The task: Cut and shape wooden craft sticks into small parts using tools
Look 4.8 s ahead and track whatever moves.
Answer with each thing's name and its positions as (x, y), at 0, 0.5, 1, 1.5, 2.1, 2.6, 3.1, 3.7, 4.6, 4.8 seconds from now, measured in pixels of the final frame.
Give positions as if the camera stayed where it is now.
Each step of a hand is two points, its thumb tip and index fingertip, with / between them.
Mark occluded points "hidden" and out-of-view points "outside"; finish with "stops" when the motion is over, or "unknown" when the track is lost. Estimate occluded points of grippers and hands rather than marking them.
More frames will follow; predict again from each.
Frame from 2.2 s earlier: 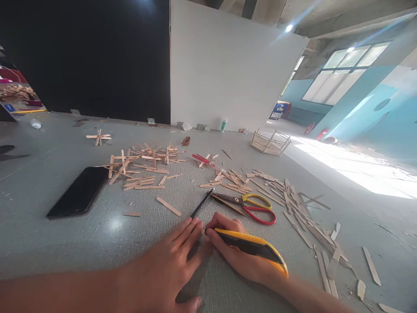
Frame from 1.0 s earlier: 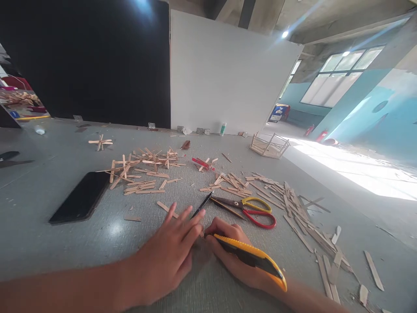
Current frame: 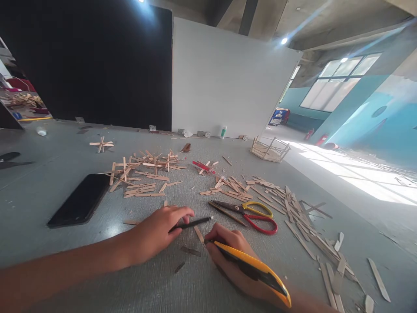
black pen: (192, 223) (190, 225) (190, 225) (189, 226) (189, 223) (186, 219) (187, 216) (185, 215) (188, 216) (190, 220)
left hand: (181, 227)/(194, 221) (183, 229)/(196, 221) (186, 229)/(199, 213) (183, 230)/(199, 210) (182, 227)/(202, 207) (181, 219)/(198, 206) (176, 219)/(195, 218) (173, 227)/(192, 216) (179, 225)/(194, 219) (183, 223)/(193, 222)

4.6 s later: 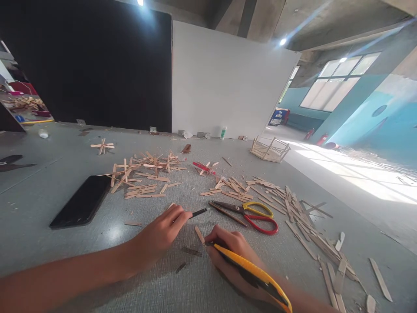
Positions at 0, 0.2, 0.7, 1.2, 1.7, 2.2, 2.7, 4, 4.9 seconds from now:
yellow and black utility knife: (251, 270) (251, 271) (252, 271) (252, 272) (252, 272) (252, 272) (252, 272) (251, 250) (250, 249)
left hand: (180, 226)/(195, 220) (183, 224)/(194, 223) (185, 223)/(195, 217) (183, 219)/(192, 222) (179, 225)/(184, 232) (182, 223)/(188, 226) (180, 224)/(188, 229) outside/(225, 273) (196, 305)/(225, 264)
right hand: (207, 246)/(208, 250) (207, 245)/(209, 251) (208, 248)/(209, 252) (209, 247)/(209, 251) (208, 247)/(209, 251) (208, 247)/(208, 251) (209, 247)/(208, 251) (212, 245)/(214, 255) (210, 240)/(216, 251)

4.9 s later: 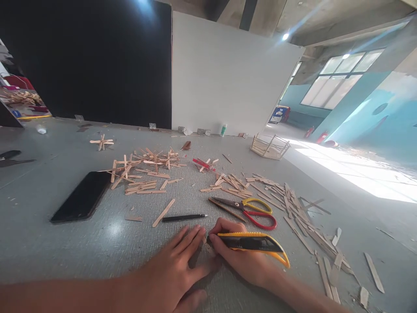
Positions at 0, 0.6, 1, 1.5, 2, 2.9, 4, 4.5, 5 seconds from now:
yellow and black utility knife: (250, 243) (250, 245) (250, 245) (250, 246) (247, 246) (254, 245) (250, 247) (250, 247) (249, 256)
left hand: (196, 296)/(224, 257) (192, 292)/(217, 262) (193, 294)/(218, 262) (196, 295)/(215, 266) (199, 297)/(216, 266) (204, 297)/(209, 270) (206, 301)/(204, 272) (207, 303)/(205, 273) outside/(206, 267)

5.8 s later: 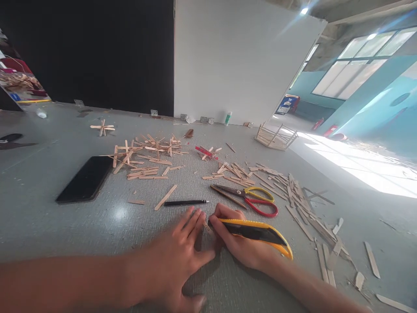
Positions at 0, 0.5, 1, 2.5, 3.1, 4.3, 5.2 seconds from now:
yellow and black utility knife: (253, 232) (250, 234) (252, 230) (260, 229) (263, 229) (252, 230) (249, 236)
wooden craft stick with markings: (208, 231) (209, 232) (209, 232) (199, 238) (202, 241) (210, 232) (209, 231)
left hand: (205, 309)/(209, 252) (207, 307)/(212, 250) (207, 308)/(210, 252) (183, 249)/(194, 252) (195, 279)/(212, 245) (198, 271)/(222, 242) (201, 276)/(222, 239)
right hand: (210, 214)/(220, 230) (208, 215)/(218, 229) (210, 216)/(224, 231) (219, 206)/(223, 222) (219, 211)/(222, 222) (209, 216)/(214, 227) (208, 213)/(218, 229)

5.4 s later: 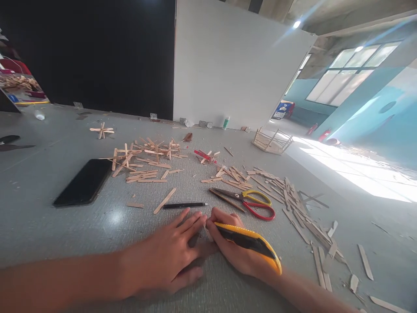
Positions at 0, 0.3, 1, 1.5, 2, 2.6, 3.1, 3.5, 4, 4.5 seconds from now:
yellow and black utility knife: (248, 242) (249, 237) (248, 235) (249, 234) (248, 236) (250, 238) (249, 236) (249, 236) (258, 238) (261, 236)
wooden craft stick with markings: (208, 234) (208, 234) (208, 234) (208, 234) (209, 234) (208, 233) (208, 234) (208, 234) (192, 235) (197, 244)
left hand: (201, 275)/(220, 244) (201, 271)/(222, 245) (202, 275)/(222, 242) (203, 276)/(218, 243) (204, 279)/(212, 246) (202, 278)/(209, 246) (203, 280)/(212, 244) (203, 279)/(212, 242) (190, 247)/(195, 230) (181, 243)/(189, 249)
right hand: (207, 218)/(218, 233) (210, 218)/(220, 233) (208, 216)/(216, 231) (207, 216)/(216, 232) (207, 217)/(216, 231) (210, 221)/(219, 235) (207, 216)/(215, 232) (209, 220)/(218, 234) (215, 215)/(220, 228) (218, 214)/(221, 227)

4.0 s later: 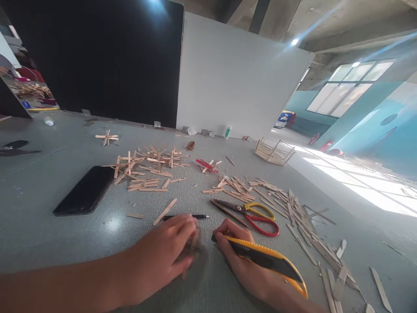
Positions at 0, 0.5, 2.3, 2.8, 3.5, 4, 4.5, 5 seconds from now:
yellow and black utility knife: (262, 257) (265, 255) (260, 252) (259, 255) (248, 279) (247, 279) (246, 270) (246, 272)
wooden craft stick with markings: (192, 250) (197, 261) (213, 245) (209, 257) (199, 264) stops
left hand: (190, 264)/(195, 246) (181, 260)/(188, 266) (200, 237)/(184, 250) (195, 237)/(180, 265) (198, 252)/(184, 260) (200, 251)/(186, 259) (201, 253)/(185, 259) (198, 253)/(185, 259)
right hand: (216, 229)/(221, 244) (219, 229)/(222, 243) (217, 230)/(220, 244) (215, 234)/(213, 236) (206, 260)/(204, 260) (205, 264)/(197, 262) (204, 262)/(197, 257) (205, 262)/(196, 258)

